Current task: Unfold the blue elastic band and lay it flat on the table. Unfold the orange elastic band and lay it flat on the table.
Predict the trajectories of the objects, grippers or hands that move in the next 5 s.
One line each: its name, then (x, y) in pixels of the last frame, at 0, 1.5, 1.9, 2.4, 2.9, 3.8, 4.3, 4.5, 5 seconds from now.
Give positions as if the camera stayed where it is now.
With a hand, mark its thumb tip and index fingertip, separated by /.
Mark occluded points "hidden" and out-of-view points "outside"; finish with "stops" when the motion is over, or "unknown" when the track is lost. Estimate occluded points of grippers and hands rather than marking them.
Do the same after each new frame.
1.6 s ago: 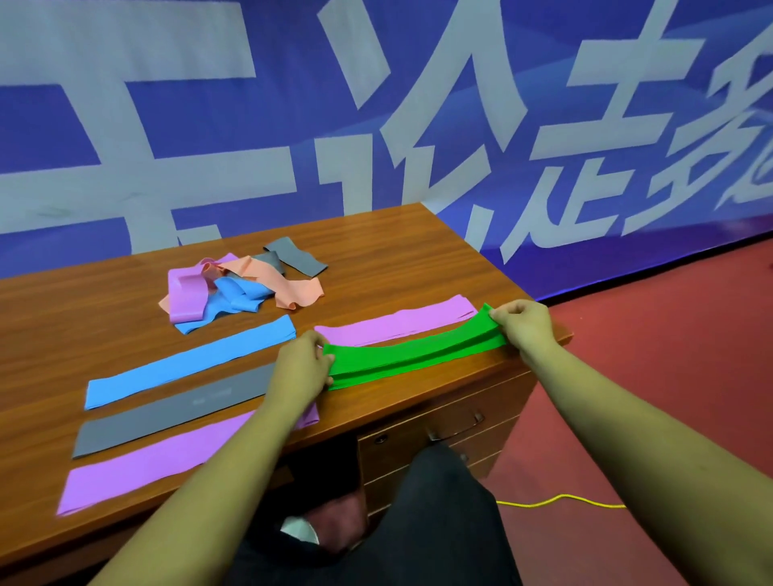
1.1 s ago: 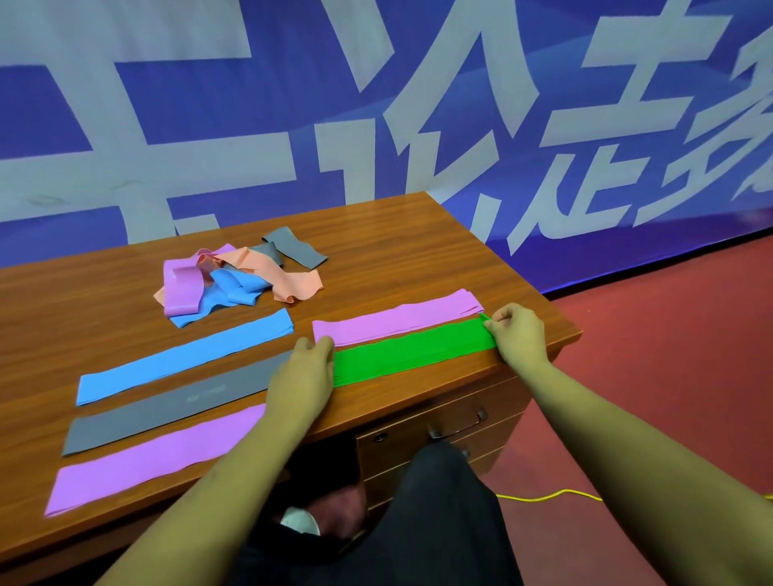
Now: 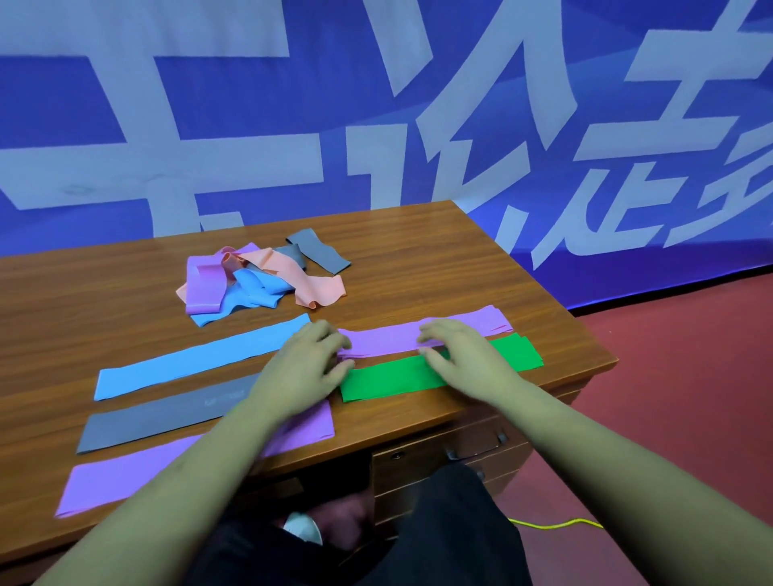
orange elastic band: (295, 275) (315, 213) (324, 201) (276, 284) (296, 233) (309, 255) (312, 263) (320, 268) (374, 299)
left hand: (352, 360)/(350, 345) (313, 197)/(307, 191) (310, 188)/(305, 164) (292, 149)/(292, 135) (257, 153)/(269, 155) (266, 330)/(279, 316) (236, 312)/(253, 308) (234, 313)/(245, 314) (279, 301)/(280, 302)
right hand: (425, 349)/(421, 340) (326, 106)/(325, 113) (384, 158)/(379, 156) (303, 153)/(307, 158) (274, 135)/(279, 147) (369, 143)/(365, 156) (407, 174)/(399, 178) (412, 191)/(410, 192) (458, 269)/(461, 267)

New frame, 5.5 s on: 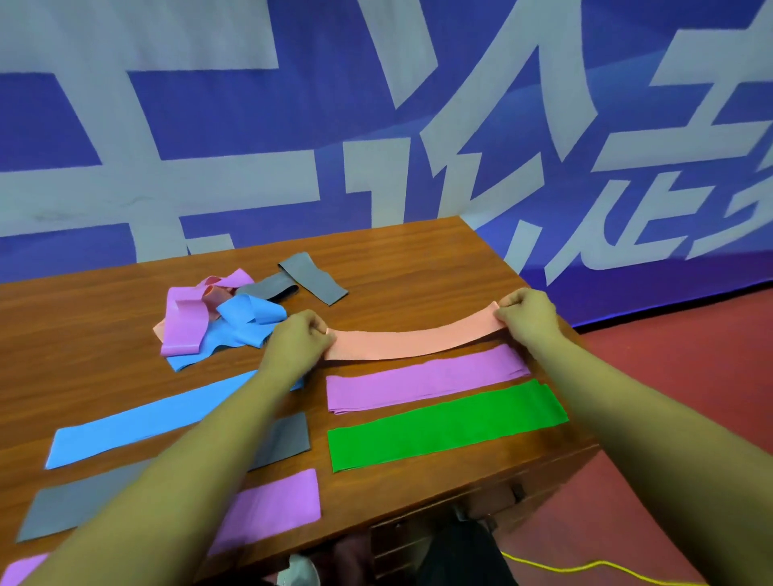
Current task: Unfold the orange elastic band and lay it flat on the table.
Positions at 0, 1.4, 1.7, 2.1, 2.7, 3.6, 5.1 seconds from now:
purple elastic band: (260, 511) (207, 518) (187, 517) (183, 524) (350, 401) (422, 378) (419, 384)
left hand: (331, 333)/(323, 334) (58, 537)/(57, 532) (36, 582)/outside outside (232, 420)/(209, 434) (348, 386)/(344, 370) (229, 335)/(222, 323)
right hand: (499, 312)/(500, 311) (299, 484)/(312, 477) (301, 488)/(312, 479) (292, 480)/(294, 487) (453, 377)/(464, 379) (509, 352)/(515, 352) (263, 286)/(261, 288)

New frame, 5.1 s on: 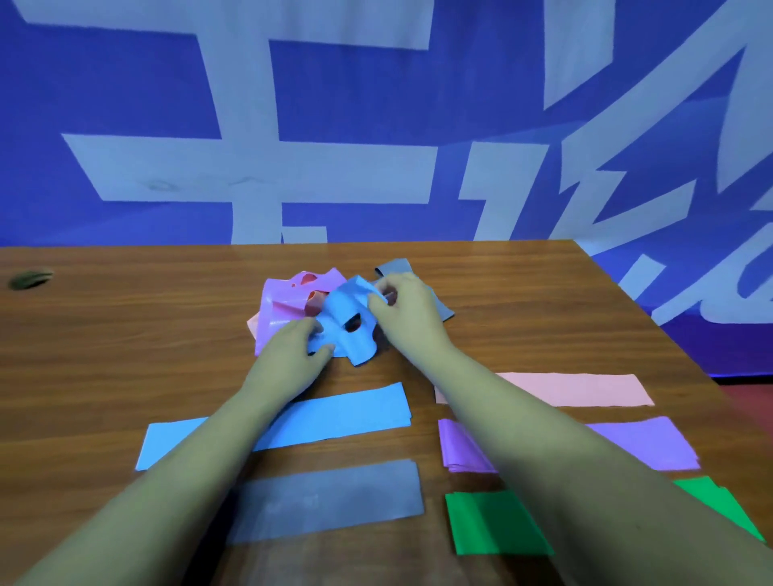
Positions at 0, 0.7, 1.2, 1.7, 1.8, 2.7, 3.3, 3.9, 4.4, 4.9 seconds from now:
blue elastic band: (345, 319) (448, 285) (524, 332) (475, 374) (440, 297) (538, 473) (436, 454) (277, 419) (265, 421) (263, 429)
left hand: (327, 344)/(319, 328) (394, 261)/(404, 261) (462, 475)/(447, 459) (481, 74)/(523, 75) (465, 31)/(518, 25) (433, 251)/(456, 223) (409, 196)/(413, 194) (252, 513)/(264, 497) (129, 455)/(121, 459) (138, 438)/(136, 439)
right hand: (377, 298)/(374, 300) (469, 83)/(462, 98) (598, 118)/(606, 134) (518, 217)/(484, 262) (540, 169)/(457, 254) (515, 223)/(481, 213) (428, 222)/(426, 230) (390, 207)/(388, 222) (408, 351)/(410, 349) (387, 389)/(393, 392)

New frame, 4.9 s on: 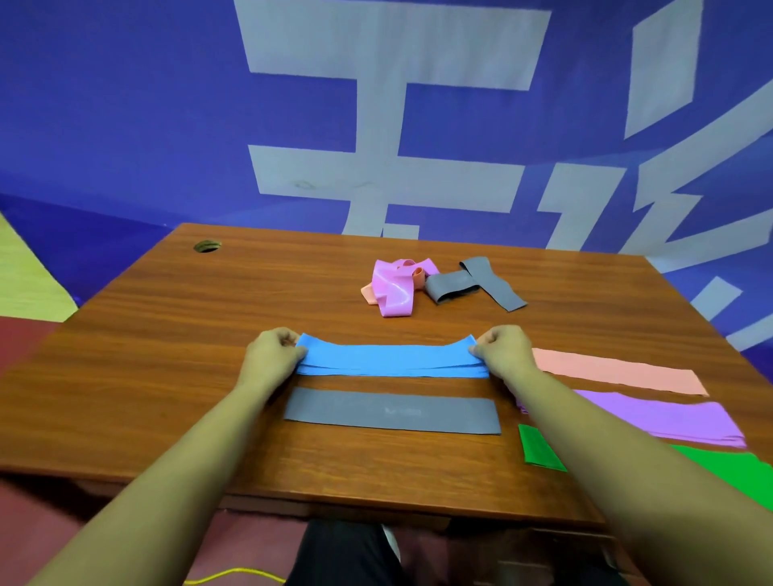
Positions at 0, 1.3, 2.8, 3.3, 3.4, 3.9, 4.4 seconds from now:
purple elastic band: (394, 285) (393, 284) (434, 230) (520, 289) (521, 290) (462, 308) (539, 269)
left hand: (301, 352)/(301, 352) (374, 307)/(374, 306) (424, 114)/(430, 155) (480, 239)/(490, 239) (488, 215)/(502, 207) (495, 188)/(511, 182) (537, 278)/(530, 261)
right hand: (473, 349)/(478, 350) (407, 308)/(412, 315) (450, 201)/(443, 199) (528, 156)/(534, 163) (532, 169)/(521, 199) (529, 183)/(527, 189) (556, 165)/(556, 171)

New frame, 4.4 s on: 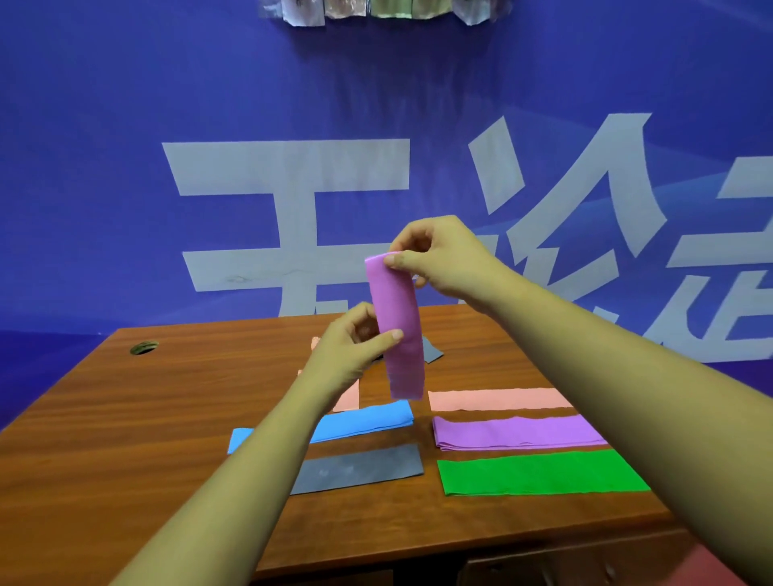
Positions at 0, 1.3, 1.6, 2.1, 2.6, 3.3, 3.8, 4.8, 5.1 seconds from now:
purple elastic band: (397, 326) (445, 327) (455, 343) (474, 383) (521, 427) stops
orange elastic band: (348, 396) (348, 396) (348, 396) (348, 396) (348, 396) (348, 396) (348, 396) (342, 378) (340, 360)
left hand: (400, 333)/(397, 321) (457, 378)/(457, 379) (428, 400)/(428, 396) (391, 389)/(389, 387) (443, 416)/(441, 413) (443, 419)/(444, 413) (434, 407)/(432, 405) (329, 400)/(334, 403) (332, 359)/(332, 359)
right hand: (390, 256)/(393, 259) (465, 219)/(461, 223) (517, 261)/(511, 263) (558, 368)/(561, 365) (608, 409)/(611, 416) (604, 418)/(604, 418) (572, 398)/(574, 388) (357, 402)/(357, 404) (351, 351)/(350, 349)

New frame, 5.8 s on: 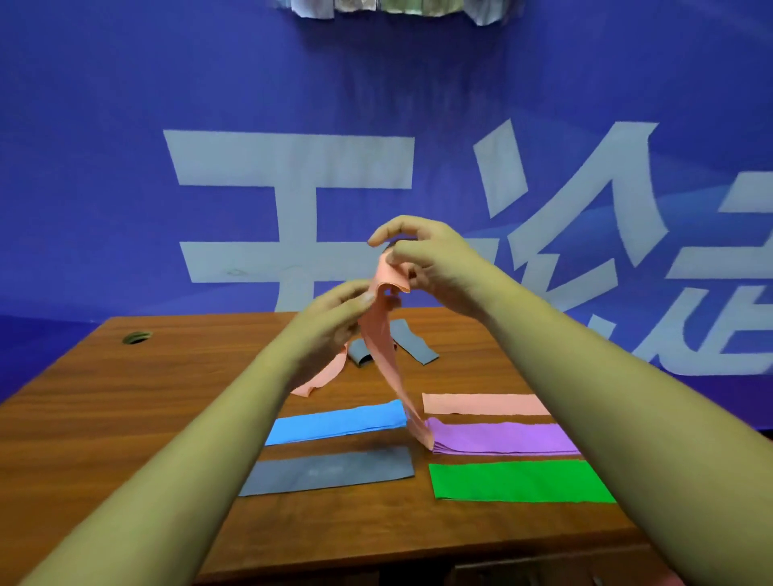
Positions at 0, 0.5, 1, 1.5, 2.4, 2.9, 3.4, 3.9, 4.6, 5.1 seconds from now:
orange elastic band: (380, 338) (403, 363) (443, 381) (463, 376) (493, 407) (492, 406) (522, 410) stops
gray elastic band: (359, 352) (359, 352) (359, 352) (359, 352) (359, 352) (359, 352) (359, 352) (372, 345) (402, 289) (400, 359)
left hand: (379, 293)/(391, 292) (444, 373)/(434, 356) (433, 425)/(429, 420) (384, 394)/(389, 394) (424, 390)/(429, 388) (431, 394)/(431, 393) (369, 365)/(364, 356) (370, 353)/(360, 338) (386, 281)/(390, 299) (376, 348)/(373, 334)
right hand: (394, 261)/(373, 246) (450, 320)/(443, 303) (510, 302)/(504, 288) (553, 349)/(556, 338) (572, 394)/(570, 386) (576, 395)/(570, 386) (450, 368)/(450, 364) (394, 353)/(391, 346) (418, 304)/(410, 313) (443, 365)/(439, 345)

